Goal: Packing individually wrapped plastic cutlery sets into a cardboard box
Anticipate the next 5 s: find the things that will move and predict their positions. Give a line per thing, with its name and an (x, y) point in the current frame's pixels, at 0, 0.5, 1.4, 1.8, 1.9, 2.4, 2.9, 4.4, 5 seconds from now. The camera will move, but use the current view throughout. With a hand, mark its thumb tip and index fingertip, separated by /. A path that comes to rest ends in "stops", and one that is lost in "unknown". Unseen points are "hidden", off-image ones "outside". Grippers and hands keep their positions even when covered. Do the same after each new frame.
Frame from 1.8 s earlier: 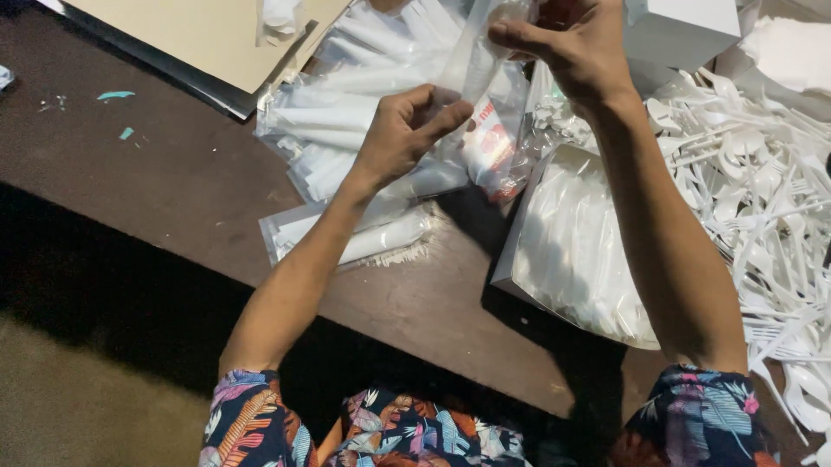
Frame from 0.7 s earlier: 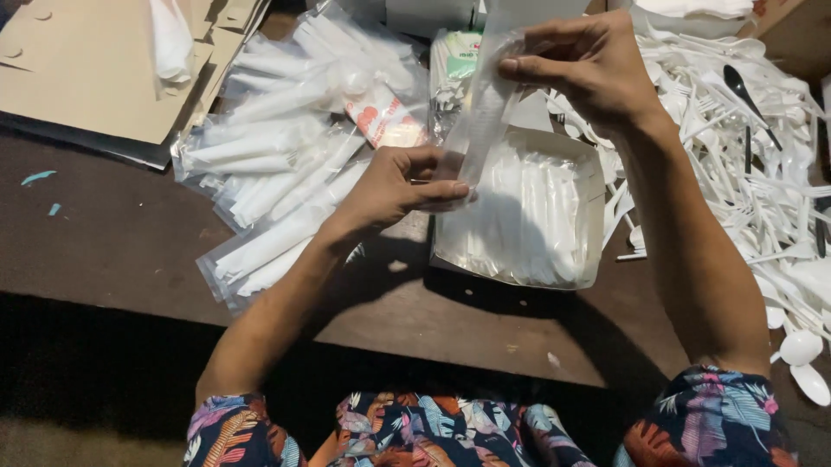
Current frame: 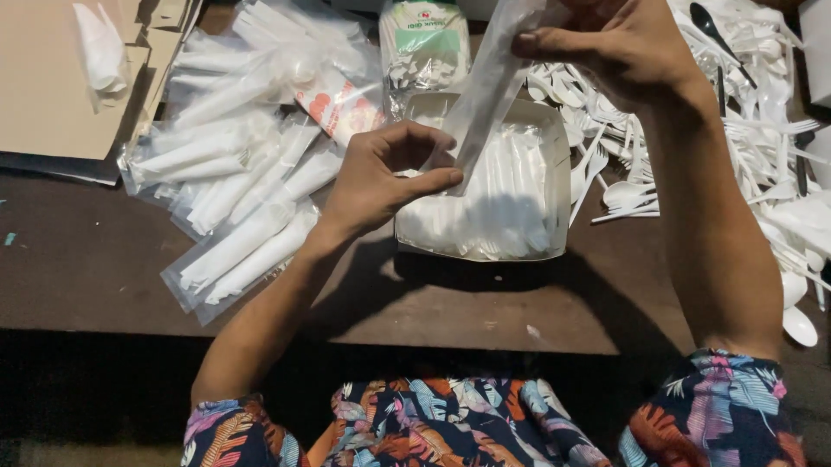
clear-wrapped white cutlery set: (486, 91) (497, 98) (488, 125) (512, 157) (504, 161) (512, 181) (506, 188) hidden hidden
clear-wrapped white cutlery set: hidden hidden hidden hidden hidden hidden hidden (213, 84) (192, 44)
left hand: (460, 178)/(453, 147) (466, 190)/(464, 156) (478, 181)/(473, 162) (503, 203)/(486, 140) (494, 191)/(483, 138) (476, 224)/(467, 148) (507, 231)/(485, 139) (227, 110)/(221, 110) (175, 86)/(153, 58)
right hand: (532, 46)/(530, 33) (537, 54)/(528, 37) (526, 63)/(517, 60) (515, 122)/(519, 126) (508, 127)/(514, 130) (493, 143)/(500, 128) (490, 209)/(488, 142) (241, 85)/(259, 82) (222, 3)/outside

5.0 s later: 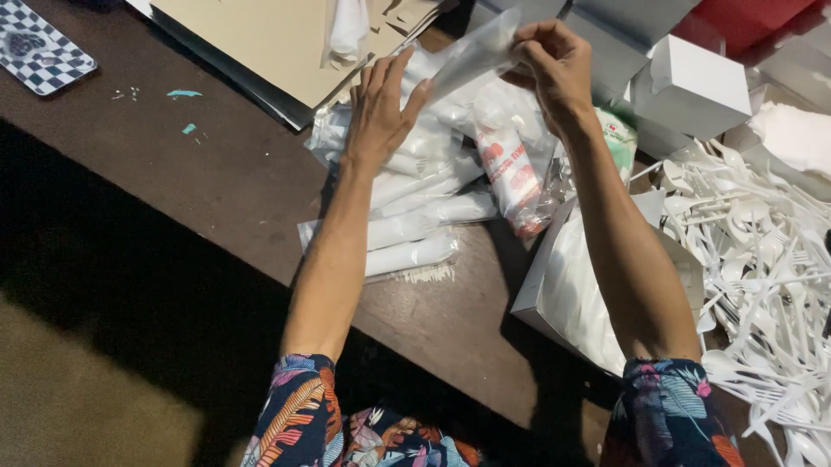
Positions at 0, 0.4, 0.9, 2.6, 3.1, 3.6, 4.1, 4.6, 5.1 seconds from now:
clear-wrapped white cutlery set: (467, 62) (502, 61) (555, 121) hidden hidden (693, 302) (652, 307) (661, 316) (666, 318)
left hand: (430, 85)/(414, 52) (476, 113)/(469, 111) (531, 167)/(514, 171) (639, 323)/(645, 251) (621, 337)/(638, 269) (620, 345)/(637, 277) (611, 242)/(647, 204) (653, 365)/(639, 293) (647, 375)/(641, 292)
right hand: (517, 47)/(518, 38) (548, 16)/(555, 13) (580, 73)/(587, 67) unknown

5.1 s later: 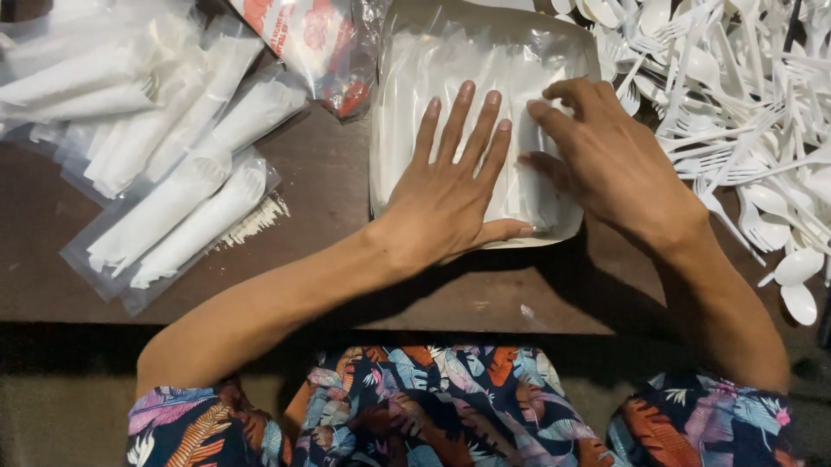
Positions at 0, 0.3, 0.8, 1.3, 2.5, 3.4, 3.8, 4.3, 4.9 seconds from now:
left hand: (534, 229)/(509, 121) (523, 227)/(496, 122) (514, 230)/(490, 124) (436, 183)/(420, 102) (284, 64)/(280, 28) (86, 2)/outside (96, 3)/outside outside (205, 57)/(208, 49)
right hand: (526, 164)/(525, 110) (520, 168)/(518, 118) (521, 165)/(512, 115) (477, 147)/(463, 111) outside outside outside outside outside

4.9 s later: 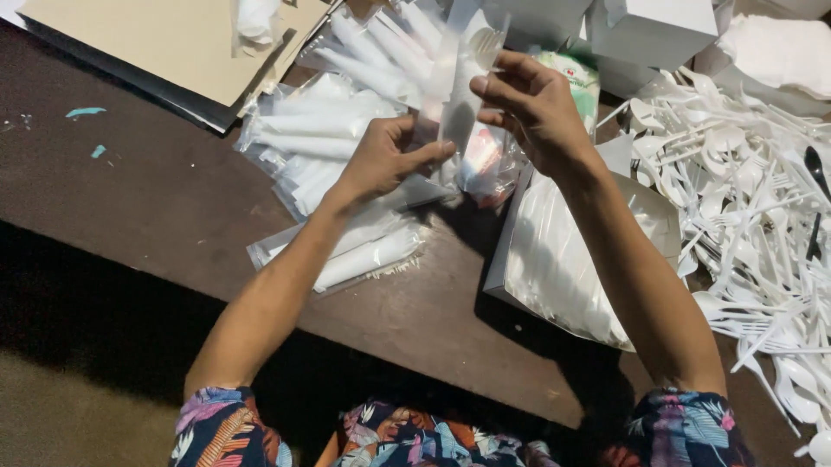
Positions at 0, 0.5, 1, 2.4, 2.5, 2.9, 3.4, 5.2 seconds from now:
clear-wrapped white cutlery set: (465, 93) (465, 116) (469, 119) (467, 127) (469, 127) (473, 132) (480, 142) (658, 240)
left hand: (452, 149)/(449, 144) (463, 160)/(458, 153) (461, 161)/(457, 154) (468, 183)/(468, 154) (473, 187)/(469, 153) (475, 187)/(473, 163) (476, 185)/(477, 182) (660, 269)/(613, 265)
right hand: (476, 86)/(481, 63) (465, 129)/(468, 117) (467, 135)/(474, 128) (487, 108)/(493, 121) (487, 108)/(495, 121) (489, 109)/(501, 121) (507, 96)/(506, 91) (684, 180)/(686, 175)

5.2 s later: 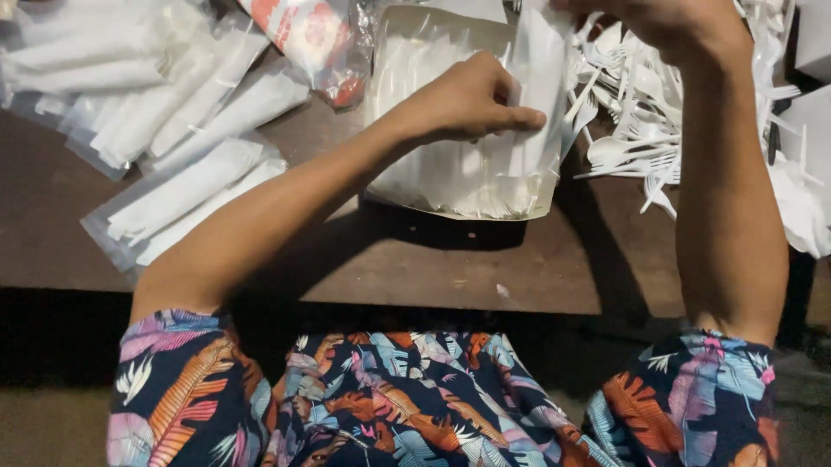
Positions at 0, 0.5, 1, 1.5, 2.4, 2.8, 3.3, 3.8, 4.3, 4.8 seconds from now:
clear-wrapped white cutlery set: (539, 88) (537, 118) (532, 125) (531, 127) (539, 133) hidden hidden hidden hidden hidden
left hand: (544, 122)/(492, 131) (512, 188)/(519, 121) (488, 196)/(513, 111) (479, 200)/(506, 107) (529, 199)/(528, 75) (470, 204)/(455, 72) (480, 191)/(462, 68) (481, 186)/(469, 66) (394, 26)/(360, 38) (418, 139)/(379, 103)
right hand: (561, 4)/outside (560, 40)/(551, 38) (543, 57)/(544, 53) (549, 72)/(537, 65) (522, 167)/(526, 66) (461, 185)/(482, 96) (449, 133)/(493, 74) (454, 136)/(490, 75) (578, 64)/(586, 72) (567, 108)/(551, 131)

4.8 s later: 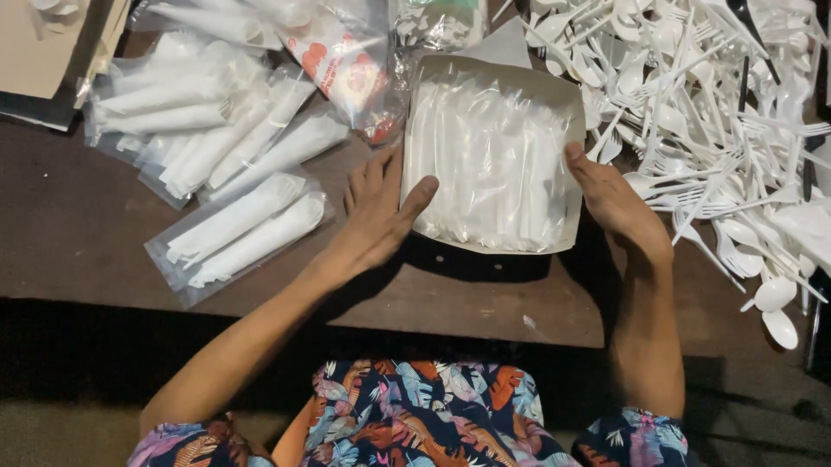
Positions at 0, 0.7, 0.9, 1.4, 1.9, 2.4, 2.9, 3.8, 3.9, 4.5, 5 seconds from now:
cardboard box filled with wrapped cutlery: (493, 156) (498, 162) (496, 161) (494, 166) (511, 145) (640, 95) (668, 94) outside outside outside outside
left hand: (437, 178)/(403, 144) (428, 205)/(396, 146) (427, 211)/(395, 147) (458, 280)/(403, 140) (441, 268)/(408, 132) (533, 203)/(535, 58) (618, 56)/(601, 67) outside outside outside outside
right hand: (579, 151)/(566, 171) (582, 151)/(594, 140) (565, 155)/(578, 155) (554, 177)/(568, 152) (628, 134)/(565, 131) (749, 140)/(707, 136) (764, 140)/(720, 111) outside outside outside outside

